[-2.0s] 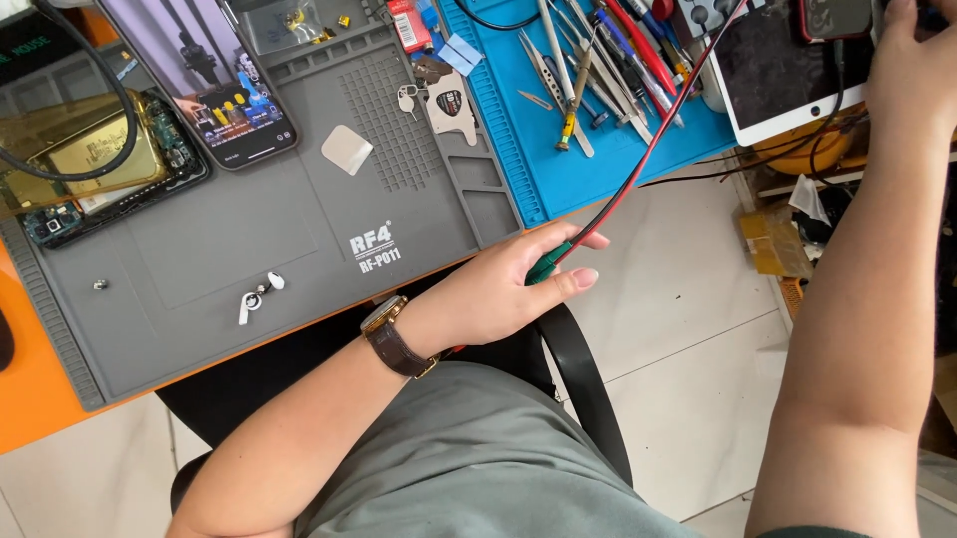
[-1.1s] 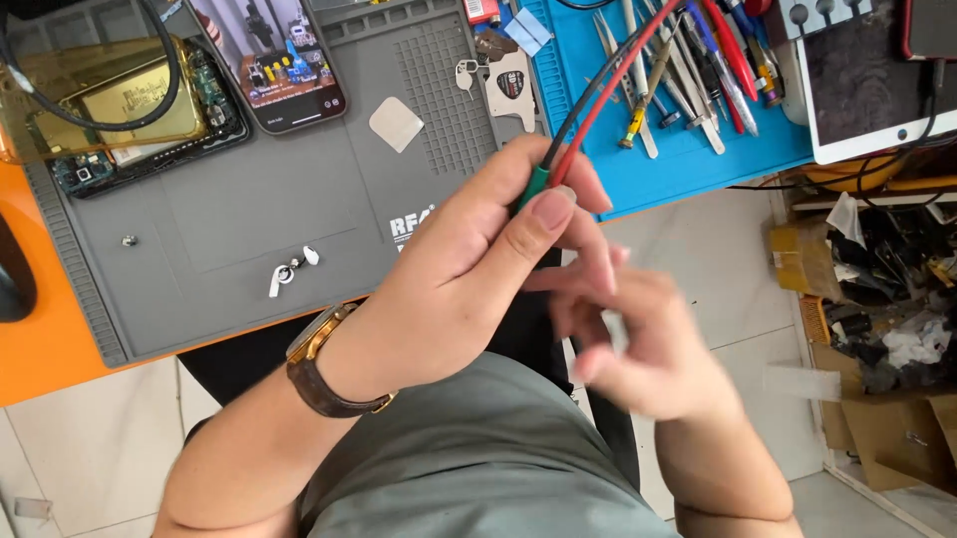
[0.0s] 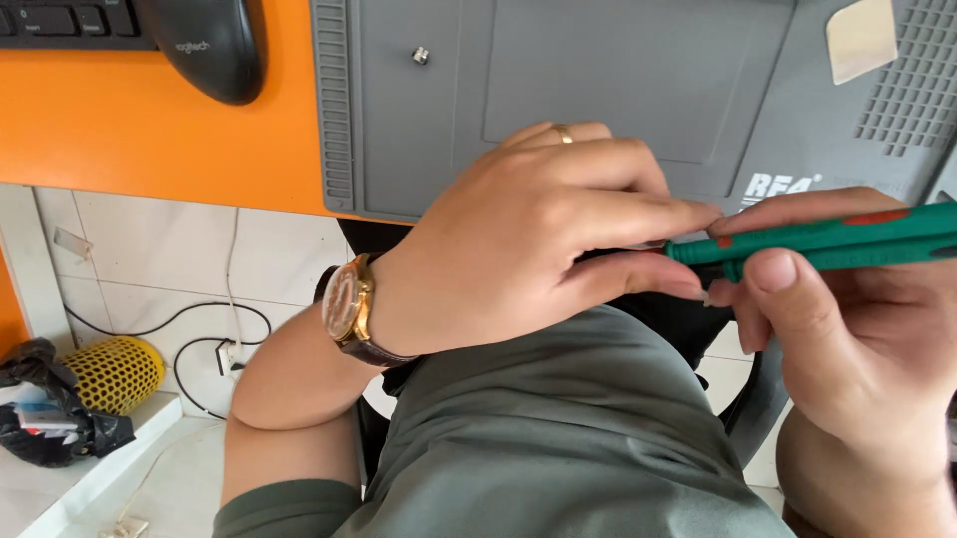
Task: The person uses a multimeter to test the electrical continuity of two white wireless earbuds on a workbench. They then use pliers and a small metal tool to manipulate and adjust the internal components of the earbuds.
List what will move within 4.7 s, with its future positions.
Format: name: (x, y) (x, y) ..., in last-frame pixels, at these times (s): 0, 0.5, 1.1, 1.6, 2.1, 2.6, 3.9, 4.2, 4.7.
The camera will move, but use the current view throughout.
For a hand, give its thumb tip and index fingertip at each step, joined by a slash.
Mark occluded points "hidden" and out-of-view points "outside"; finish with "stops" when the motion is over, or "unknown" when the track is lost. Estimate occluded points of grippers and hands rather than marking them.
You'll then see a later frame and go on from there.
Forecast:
green multimeter probe with red lead: (822, 235) (685, 169) (686, 162) (786, 89) (755, 65) (735, 69) (766, 32) (766, 40) (767, 31)
green multimeter probe with black lead: (845, 257) (795, 283) (781, 280) (776, 289) (762, 269) (768, 259) (781, 251) stops
left hand: (682, 277)/(717, 225) (581, 219)/(594, 206) (642, 140)/(595, 142) (674, 136)/(681, 119) (690, 121)/(678, 110) (687, 122)/(672, 102) (689, 115)/(682, 91) (689, 119)/(680, 100) (688, 112)/(682, 88)
right hand: (771, 246)/(745, 226) (695, 257)/(689, 240) (686, 234)/(680, 205) (673, 237)/(699, 219) (657, 209)/(679, 204) (666, 200)/(690, 199) (679, 188)/(695, 186) (679, 194)/(694, 190) (677, 186)/(695, 186)

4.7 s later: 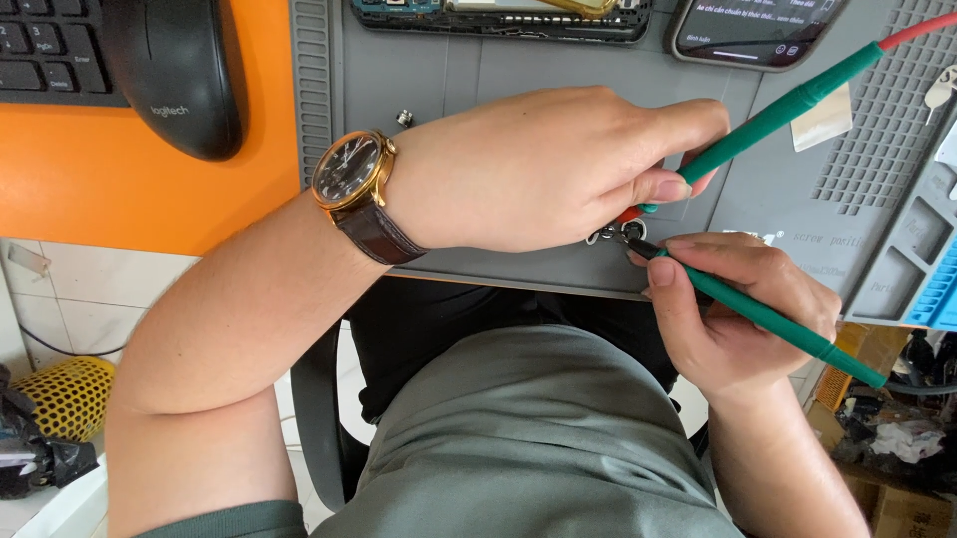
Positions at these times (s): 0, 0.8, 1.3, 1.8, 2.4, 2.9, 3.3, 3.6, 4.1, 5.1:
green multimeter probe with red lead: (752, 130) (759, 135) (724, 143) (719, 135) (721, 134) (749, 113) (754, 93) (749, 108) (750, 114) (760, 111)
green multimeter probe with black lead: (760, 314) (763, 317) (746, 307) (744, 300) (746, 302) (810, 317) (773, 318) (761, 313) (771, 303) (774, 305)
left hand: (678, 195)/(672, 173) (679, 196)/(676, 179) (666, 188)/(659, 195) (683, 182)/(661, 198) (681, 183)/(657, 195) (709, 178)/(691, 179) (704, 177)/(661, 156) (694, 179)/(663, 159) (684, 186)/(669, 163) (685, 184)/(677, 157)
right hand: (665, 249)/(682, 248) (667, 253)/(680, 253) (667, 262)/(677, 263) (668, 258)/(678, 260) (668, 258)/(679, 258) (704, 268)/(717, 262) (682, 258)/(697, 257) (668, 251)/(684, 251) (677, 239)/(695, 250) (680, 243)/(697, 253)

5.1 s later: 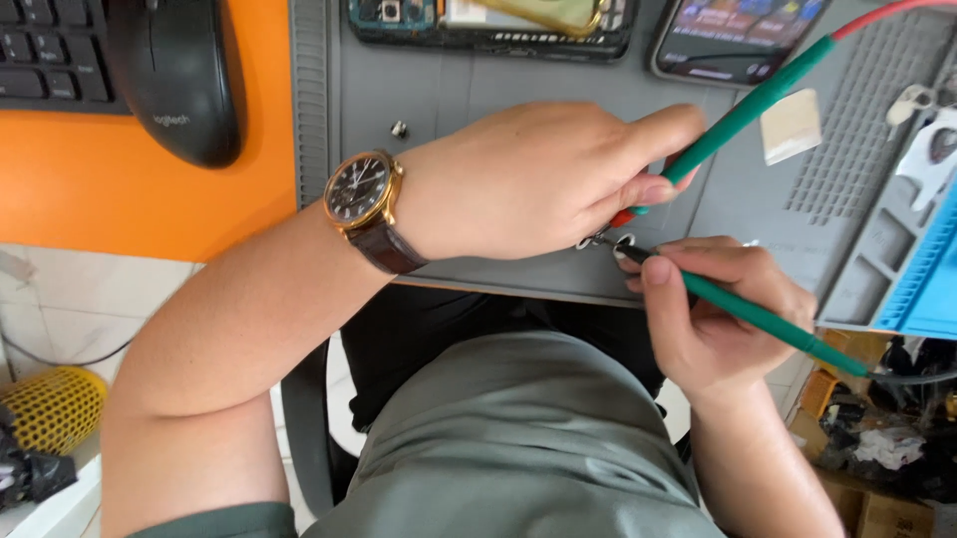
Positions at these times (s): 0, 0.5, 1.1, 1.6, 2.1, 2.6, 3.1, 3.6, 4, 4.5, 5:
green multimeter probe with red lead: (727, 129) (688, 145) (690, 145) (687, 140) (689, 141) (689, 141) (718, 124) (714, 129) (682, 142) stops
green multimeter probe with black lead: (745, 309) (726, 308) (725, 311) (725, 312) (723, 311) (723, 313) (732, 318) (730, 316) (721, 314) stops
left hand: (660, 195)/(653, 170) (634, 189)/(630, 190) (645, 194)/(627, 194) (647, 189)/(627, 187) (643, 189)/(626, 190) (643, 191)/(625, 187) (661, 193)/(649, 166) (656, 194)/(644, 168) (643, 194)/(621, 191) (638, 187)/(613, 191) (637, 184)/(616, 190)
right hand: (658, 251)/(674, 261) (648, 259)/(656, 269) (650, 260)/(655, 271) (650, 258)/(657, 271) (651, 258)/(657, 272) (650, 259)/(656, 272) (651, 253)/(662, 269) (650, 252)/(662, 268) (649, 261)/(655, 270) stops

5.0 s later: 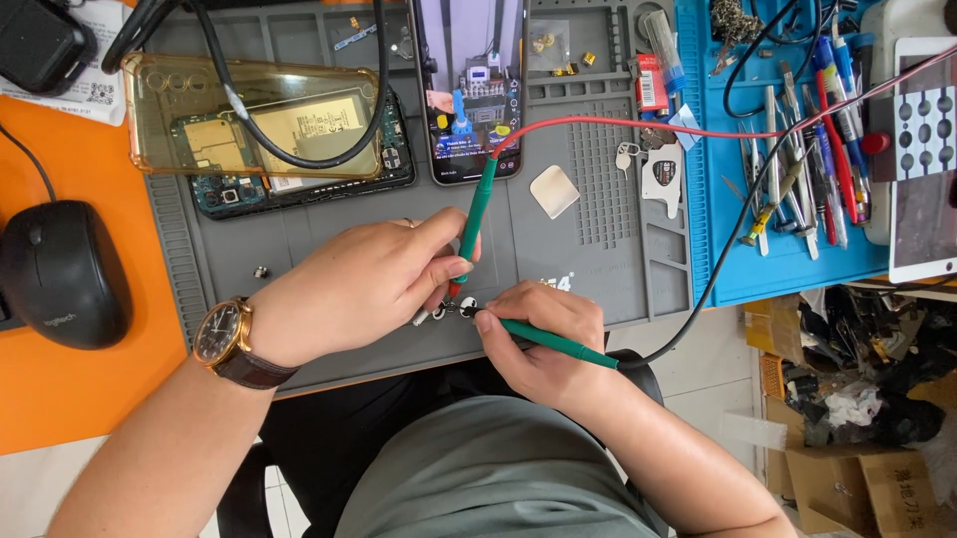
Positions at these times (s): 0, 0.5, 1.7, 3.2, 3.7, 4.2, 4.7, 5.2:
green multimeter probe with red lead: (474, 223) (476, 224) (480, 223) (562, 409) (539, 383) (549, 369) stops
green multimeter probe with black lead: (546, 338) (546, 338) (546, 340) (596, 371) (582, 344) (596, 372) hidden hidden
left hand: (456, 262)/(446, 270) (456, 262)/(446, 271) (460, 265)/(445, 270) (491, 406)/(518, 391) (497, 462)/(509, 425) (428, 355)/(413, 320) (400, 352)/(392, 339) (390, 348)/(384, 337)
right hand: (484, 313)/(493, 321) (485, 314)/(494, 321) (484, 313)/(495, 322) (605, 378)/(569, 340) (576, 385)/(599, 403) outside outside outside

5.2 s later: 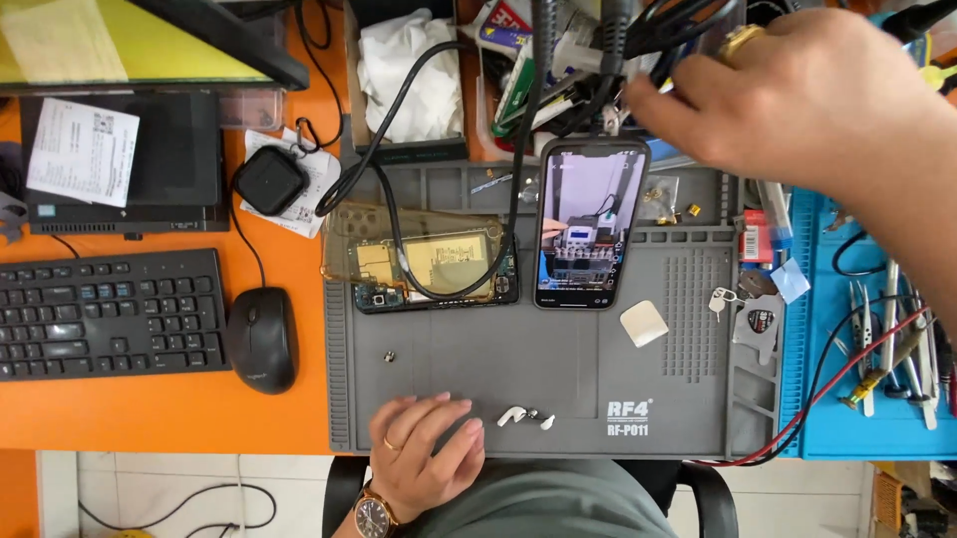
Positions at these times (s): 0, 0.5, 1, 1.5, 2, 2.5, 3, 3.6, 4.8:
opened white wireless earbud: (526, 415) (526, 415) (526, 415) (529, 419) (533, 463) (551, 487) (549, 488) (544, 467) (507, 405)
black-handled cutting pliers: hidden hidden hidden (653, 475) (629, 514) (640, 512) (641, 518) (628, 514) (643, 415)
left hand: (475, 432)/(473, 427) (479, 436)/(479, 407) (515, 413)/(511, 388) (505, 396)/(506, 412) (531, 466)/(534, 455) outside/(540, 471) (535, 501)/(540, 476) (545, 499)/(533, 432) (501, 411)/(503, 411)

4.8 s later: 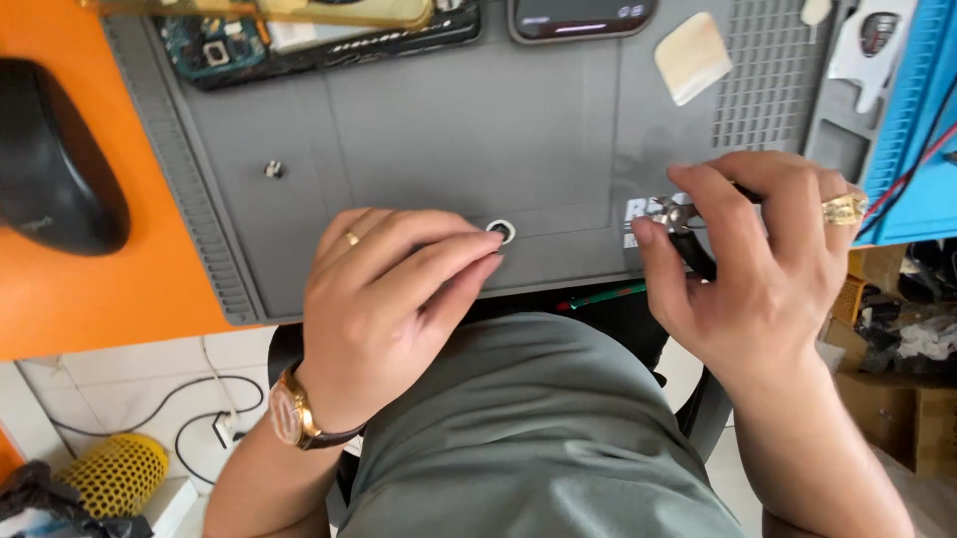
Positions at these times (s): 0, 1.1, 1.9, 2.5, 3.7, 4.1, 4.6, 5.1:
opened white wireless earbud: (495, 235) (517, 253) (584, 322) (598, 347) (596, 336) (591, 341) (592, 342) (593, 350)
black-handled cutting pliers: (691, 227) (703, 202) stops
silver precision knife: hidden hidden (830, 385) (749, 409) (731, 427) (730, 417) (725, 413) (733, 422)
left hand: (487, 245)/(491, 243) (535, 252)/(542, 245) (572, 330)/(564, 312) (584, 360)/(577, 326) (581, 350)/(575, 327) (576, 357)/(569, 326) (579, 354)/(570, 328) (579, 359)/(574, 338)

